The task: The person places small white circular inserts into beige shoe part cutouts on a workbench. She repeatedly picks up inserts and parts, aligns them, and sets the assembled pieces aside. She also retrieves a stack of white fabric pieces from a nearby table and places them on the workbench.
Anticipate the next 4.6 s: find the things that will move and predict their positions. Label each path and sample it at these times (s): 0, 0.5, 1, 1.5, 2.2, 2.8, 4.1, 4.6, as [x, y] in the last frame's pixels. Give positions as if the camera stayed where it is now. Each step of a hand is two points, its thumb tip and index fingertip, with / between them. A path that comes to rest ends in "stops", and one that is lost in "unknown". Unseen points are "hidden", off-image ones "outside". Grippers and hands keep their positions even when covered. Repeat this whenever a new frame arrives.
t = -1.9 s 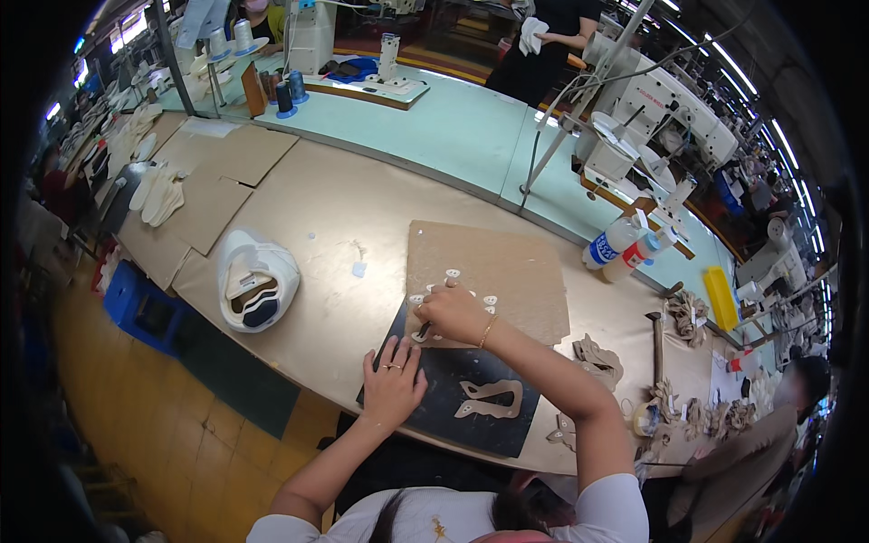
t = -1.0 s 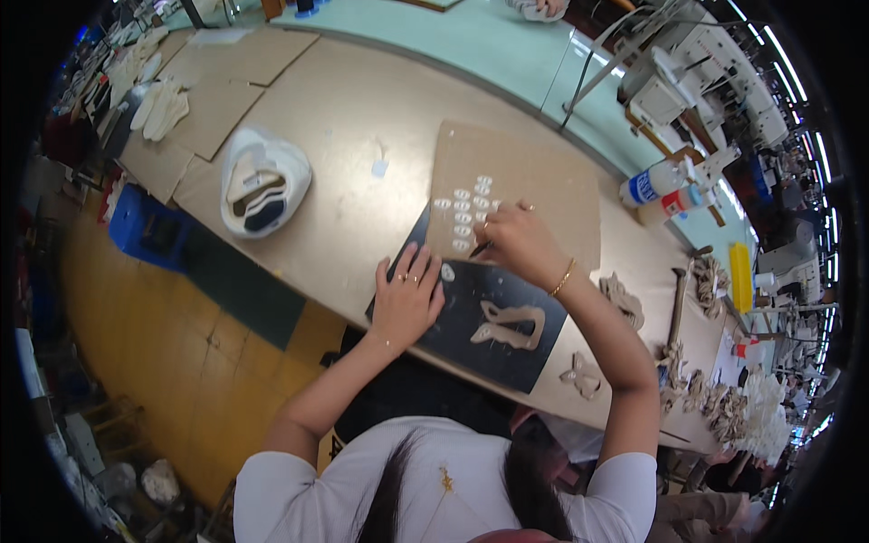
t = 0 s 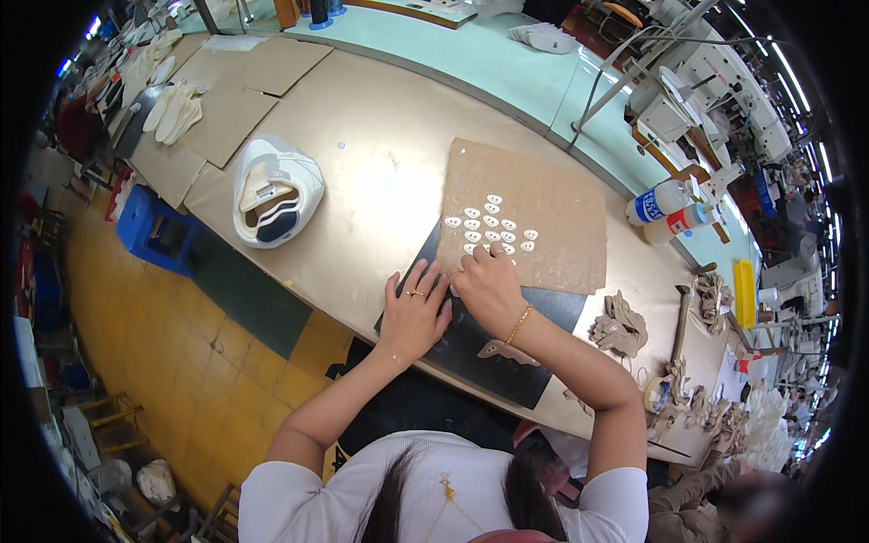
beige U-shaped shoe part: [511, 353] [511, 353] [511, 353] [511, 353] [511, 353] [524, 341] [516, 341] [522, 336]
small white insert: [467, 296] [478, 304] [511, 305] [499, 310] [504, 310] stops
dark tweezers with blue grip: [479, 294] [489, 302] hidden hidden hidden [532, 325] [520, 331] [522, 318]
left hand: [445, 305]/[444, 278] [443, 304]/[441, 278] [469, 337]/[477, 317] [489, 341]/[499, 327] [492, 342]/[504, 324] [472, 320]/[479, 298] [473, 338]/[484, 324] [473, 340]/[484, 325]
right hand: [463, 285]/[464, 284] [495, 302]/[492, 291] [518, 298]/[517, 296] [505, 304]/[503, 299] [503, 304]/[502, 295] [530, 336]/[525, 322] [509, 337]/[509, 327] [512, 324]/[511, 315]

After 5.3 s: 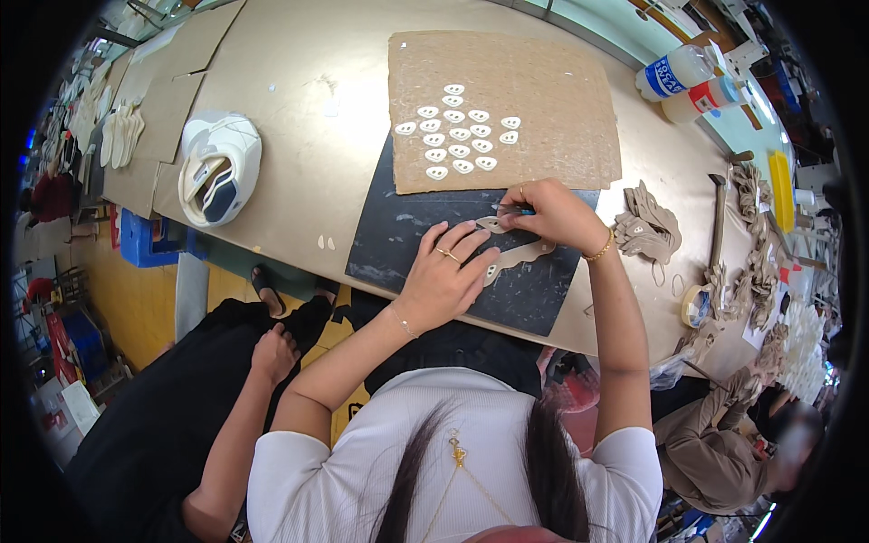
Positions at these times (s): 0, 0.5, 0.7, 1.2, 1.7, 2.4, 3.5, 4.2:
beige U-shaped shoe part: [524, 246] [526, 245] [526, 245] [530, 244] [529, 244] [529, 244] [528, 214] [529, 213]
left hand: [481, 274]/[493, 253] [482, 279]/[500, 254] [482, 279]/[504, 253] [486, 275]/[515, 247] [487, 279]/[508, 251] [483, 282]/[503, 254] [478, 272]/[483, 250] [474, 271]/[480, 252]
right hand: [508, 224]/[504, 214] [505, 225]/[502, 211] [505, 225]/[502, 211] [505, 226]/[506, 206] [508, 221]/[509, 205] [507, 221]/[505, 203] [516, 250]/[499, 224] [516, 246]/[495, 223]

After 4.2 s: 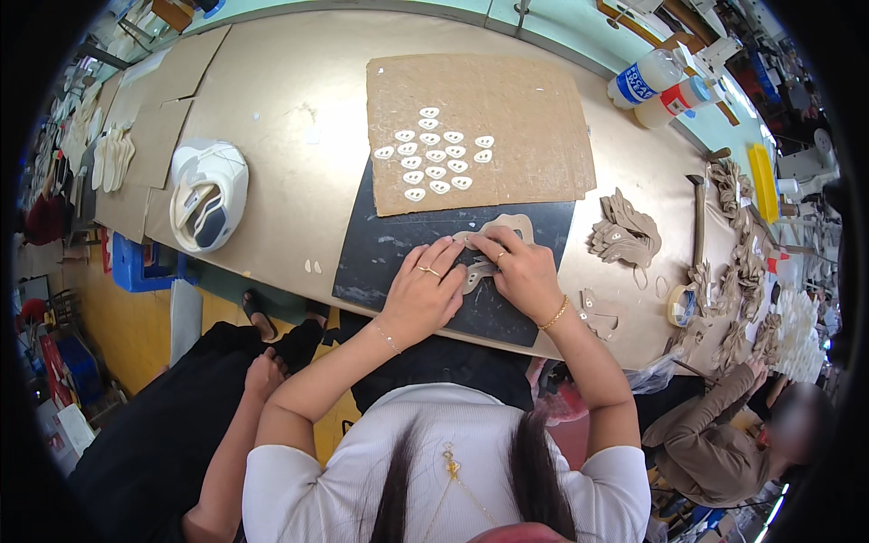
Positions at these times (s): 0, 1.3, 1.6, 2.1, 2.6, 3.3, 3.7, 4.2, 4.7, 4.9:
beige U-shaped shoe part: [506, 228] [519, 237] [520, 240] [521, 240] [520, 240] [548, 292] [627, 327] [572, 340] stops
small white insert: hidden [469, 241] [469, 241] [469, 241] [475, 254] [482, 271] [589, 297] [584, 293] hidden hidden
dark tweezers with blue grip: hidden hidden hidden hidden [538, 240] [566, 296] [625, 320] [641, 337] [507, 184] [478, 171]
left hand: [456, 288]/[462, 268] [458, 240]/[450, 225] [454, 242]/[451, 225] [456, 241]/[453, 222] [466, 265]/[468, 238] [464, 272]/[463, 233] [444, 257]/[447, 221] [444, 258]/[448, 222] [467, 263]/[462, 221] [471, 262]/[462, 222]
right hand: [496, 260]/[474, 239] [548, 244]/[536, 217] [538, 241]/[535, 224] [534, 241]/[532, 225] [524, 239]/[539, 230] [546, 289]/[550, 281] [611, 313]/[617, 306] [634, 321]/[640, 322] [517, 187]/[507, 178] [481, 175]/[473, 172]

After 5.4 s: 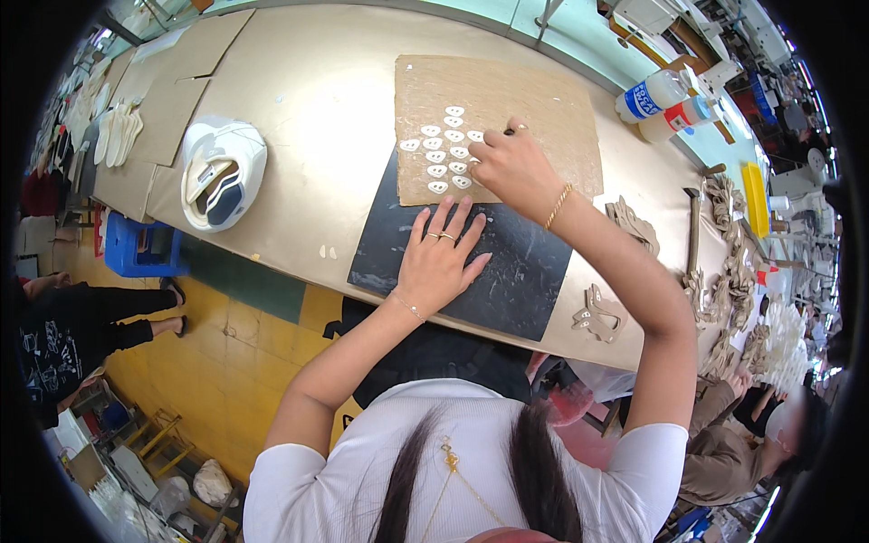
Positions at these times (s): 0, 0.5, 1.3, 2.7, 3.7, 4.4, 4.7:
beige U-shaped shoe part: hidden hidden hidden [629, 232] [512, 278] [512, 270] [511, 270]
small white insert: [488, 194] [494, 209] hidden [510, 268] stops
dark tweezers with blue grip: [497, 186] [498, 201] hidden [644, 234] [526, 265] [523, 251] [521, 251]
left hand: [484, 256]/[480, 216] [481, 257]/[477, 216] [483, 285]/[495, 265] [470, 271]/[487, 260] [471, 303]/[488, 288] [478, 305]/[496, 289] [478, 306]/[493, 290]
right hand: [482, 174]/[488, 176] [500, 192]/[502, 197] [504, 256]/[504, 253] [634, 233]/[635, 228] [513, 278]/[514, 269] [511, 265]/[514, 255] [510, 264]/[512, 254]

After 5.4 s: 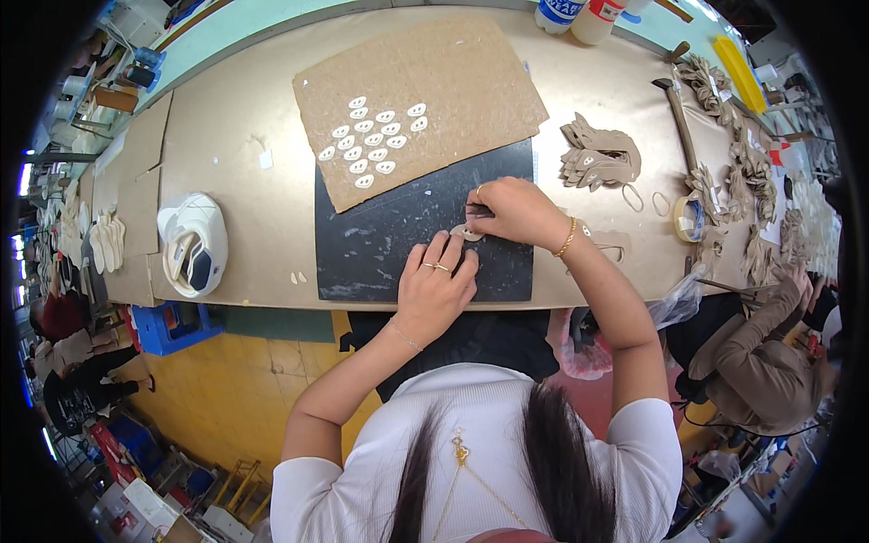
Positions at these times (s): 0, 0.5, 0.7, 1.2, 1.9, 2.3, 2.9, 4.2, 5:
beige U-shaped shoe part: [474, 233] [474, 231] [480, 226] [500, 210] [483, 215] [476, 213] [509, 208] [483, 204] [505, 210]
dark tweezers with blue grip: [481, 212] [476, 208] [484, 204] [508, 230] hidden hidden hidden [507, 196] [526, 217]
left hand: [466, 273]/[471, 251] [464, 273]/[468, 239] [465, 272]/[470, 238] [465, 270]/[471, 239] [455, 270]/[461, 238] [449, 263]/[461, 230] [452, 256]/[461, 225] [454, 262]/[461, 228] [463, 265]/[468, 231]
right hand: [473, 227]/[476, 212] [471, 223]/[476, 210] [476, 209]/[483, 195] [489, 229]/[499, 219] [474, 230]/[484, 218] [471, 228]/[478, 213] [539, 210]/[541, 202] [492, 209]/[509, 197] [518, 218]/[527, 204]

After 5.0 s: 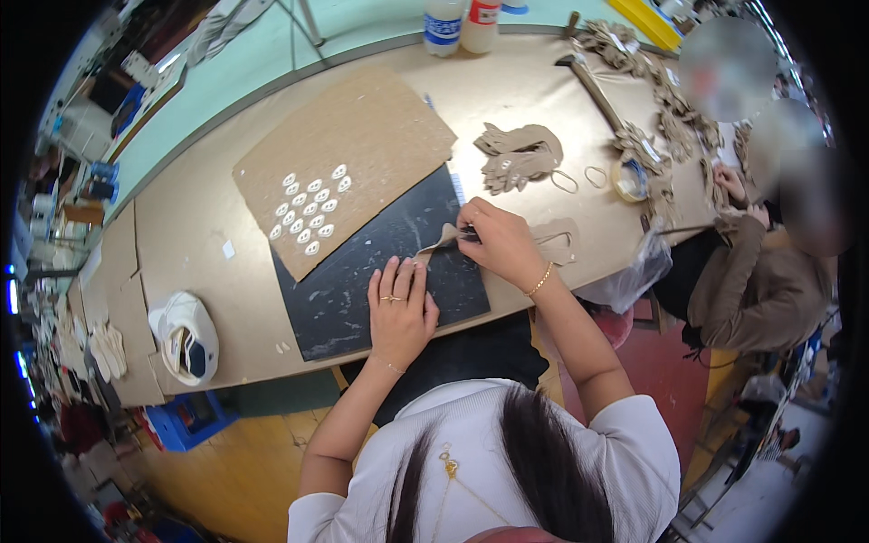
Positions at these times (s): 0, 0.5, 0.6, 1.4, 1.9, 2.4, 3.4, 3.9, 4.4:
beige U-shaped shoe part: [447, 235] [435, 251] [438, 252] [422, 266] [419, 269] [417, 271] [418, 255] stops
dark tweezers with blue grip: [467, 235] [455, 248] [454, 250] hidden hidden hidden hidden hidden hidden
left hand: [426, 296]/[420, 264] [424, 296]/[417, 262] [423, 296]/[414, 262] [415, 298]/[411, 272] [413, 299]/[409, 278] [409, 298]/[407, 277] [408, 298]/[407, 266] stops
right hand: [461, 238]/[464, 223] [451, 259]/[445, 238] [451, 261]/[452, 249] [434, 278]/[434, 270] [435, 284]/[431, 274] [431, 284]/[430, 276] [432, 253]/[433, 241] [432, 254]/[430, 241] [429, 265]/[426, 256]

